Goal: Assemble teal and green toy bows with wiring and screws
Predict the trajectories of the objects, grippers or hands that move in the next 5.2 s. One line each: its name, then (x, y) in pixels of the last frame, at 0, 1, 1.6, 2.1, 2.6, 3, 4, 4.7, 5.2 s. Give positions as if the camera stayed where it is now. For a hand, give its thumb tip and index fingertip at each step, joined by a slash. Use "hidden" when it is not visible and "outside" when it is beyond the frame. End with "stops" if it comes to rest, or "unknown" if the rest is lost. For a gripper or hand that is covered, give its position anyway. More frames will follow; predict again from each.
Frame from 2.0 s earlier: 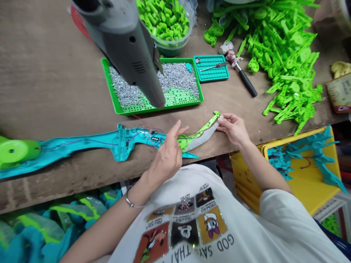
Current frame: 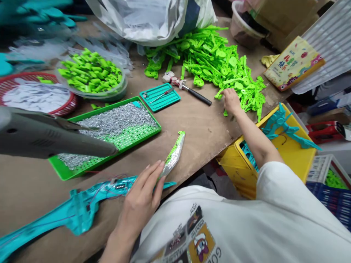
clear plastic limb insert: (174, 159) (170, 161) (170, 161) (170, 161) (171, 159) (170, 159) (168, 163) (161, 170) (157, 173)
green limb base half: (172, 152) hidden (160, 162) (160, 162) (161, 157) (160, 157) (155, 160) (139, 174) (133, 178)
green limb cover half: hidden (175, 150) (160, 144) (166, 157) (172, 155) (172, 155) (172, 155) (169, 160) (168, 161)
green limb cover half: hidden (167, 140) (161, 133) (211, 91) stops
left hand: (164, 179)/(167, 164) (175, 171)/(160, 150) (154, 158)/(151, 152) (158, 181)/(150, 165) (169, 174)/(161, 160) (167, 174)/(164, 158) (167, 177)/(168, 160) (166, 162)/(165, 169) (164, 177)/(162, 175)
right hand: (224, 96)/(220, 96) (186, 116)/(189, 117) (179, 120)/(168, 119) (221, 99)/(219, 95) (180, 131)/(181, 130) (180, 133)/(182, 133) (173, 141)/(177, 142) (169, 151)/(174, 146) (166, 153)/(173, 146)

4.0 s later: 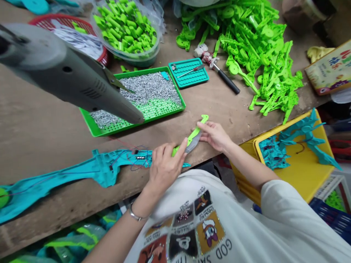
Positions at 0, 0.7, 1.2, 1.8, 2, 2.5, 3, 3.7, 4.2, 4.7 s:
clear plastic limb insert: (194, 144) (189, 149) (185, 152) (186, 144) (182, 145) (182, 145) (172, 147) (164, 151) (147, 166) (145, 159)
green limb base half: (191, 139) (181, 150) (175, 152) (161, 154) (152, 159) (151, 161) (132, 166) (120, 174) (105, 183) (117, 167)
green limb cover half: (191, 137) (189, 141) (189, 141) (188, 138) (187, 139) (186, 138) (183, 136) (176, 141) (160, 151) (154, 146)
left hand: (183, 156)/(187, 140) (188, 142)/(183, 148) (183, 156)/(179, 153) (180, 146)/(177, 146) (173, 157)/(170, 153) (172, 159)/(170, 153) (172, 144)/(172, 152) (161, 162)/(164, 157) (142, 171)/(146, 165) (133, 160)/(141, 151)
right hand: (197, 123)/(199, 125) (193, 132)/(196, 128) (191, 133)/(195, 128) (183, 143)/(187, 136) (182, 142)/(187, 135) (180, 143)/(185, 137) (167, 162)/(172, 151) (167, 156)/(170, 153) (174, 125)/(176, 128) (156, 118)/(162, 100)

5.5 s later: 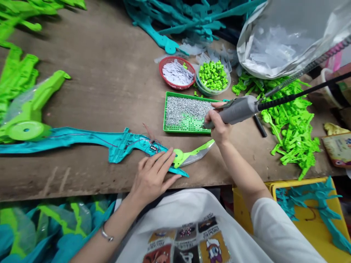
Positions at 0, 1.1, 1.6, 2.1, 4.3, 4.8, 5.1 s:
teal bow body with wiring: (119, 146) (113, 148) (110, 150) (111, 148) (120, 144) stops
green limb base half: (194, 153) (181, 157) (177, 157) (174, 154) (196, 149) stops
green limb cover half: (194, 152) (180, 156) (175, 156) (174, 152) (196, 148) stops
gray electric screwdriver: (235, 113) (220, 143) (203, 149) hidden hidden (230, 113) (227, 110)
left hand: (177, 172)/(177, 154) (184, 169)/(178, 152) (182, 167)/(177, 152) (179, 166)/(177, 153) (194, 159)/(193, 151) stops
right hand: (210, 109)/(212, 105) (195, 140)/(197, 131) (180, 154)/(182, 144) unknown

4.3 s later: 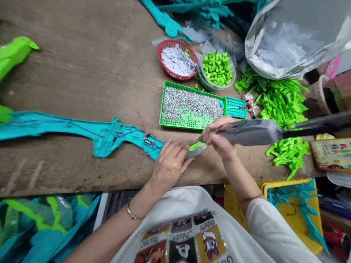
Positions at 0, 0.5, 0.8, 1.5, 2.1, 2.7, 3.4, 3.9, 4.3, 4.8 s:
teal bow body with wiring: (108, 137) (106, 137) (106, 137) (109, 137) (112, 138) (130, 140) (193, 161) (194, 158) stops
clear plastic limb insert: (196, 152) (198, 150) (198, 150) (198, 150) (200, 152) (213, 149) (247, 155) (243, 159) stops
green limb base half: (195, 148) (195, 147) (196, 146) (196, 146) (201, 146) (208, 147) (245, 149) (239, 156) stops
green limb cover half: (195, 146) (196, 145) (196, 145) (196, 144) (201, 145) (208, 146) (246, 148) (239, 155) stops
gray electric screwdriver: hidden (237, 112) (235, 109) (261, 127) (246, 119) (223, 111) stops
left hand: (191, 157)/(190, 148) (192, 157)/(191, 148) (192, 157)/(190, 148) (192, 158)/(191, 149) (195, 163)/(195, 152) (121, 157)/(134, 145) (193, 173)/(197, 154) (161, 131)/(161, 122) (127, 40)/(120, 30) outside

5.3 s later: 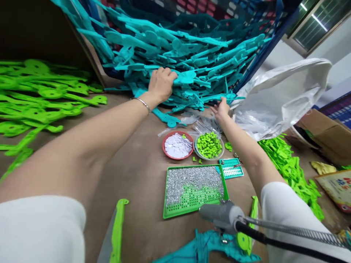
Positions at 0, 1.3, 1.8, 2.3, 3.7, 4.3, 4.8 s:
teal bow shell half: (184, 78) hidden (133, 247) (142, 243) (176, 262) outside outside
small green peg: hidden hidden hidden (213, 252) outside outside outside
right hand: (225, 96)/(220, 100) (203, 150)/(211, 149) (226, 166)/(221, 159) outside (218, 152)/(215, 151) (240, 191)/(235, 192) (168, 248)/(155, 245)

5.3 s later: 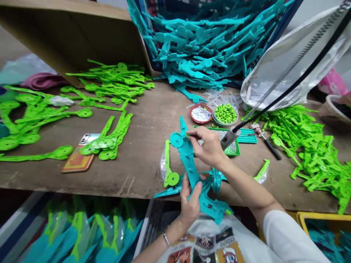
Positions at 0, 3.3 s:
teal bow shell half: (200, 186) (181, 114)
small green peg: (228, 213) (208, 107)
small green peg: (187, 134) (155, 105)
left hand: (198, 183)/(194, 173) (119, 164)/(121, 159)
right hand: (190, 136)/(185, 135) (250, 140)/(250, 137)

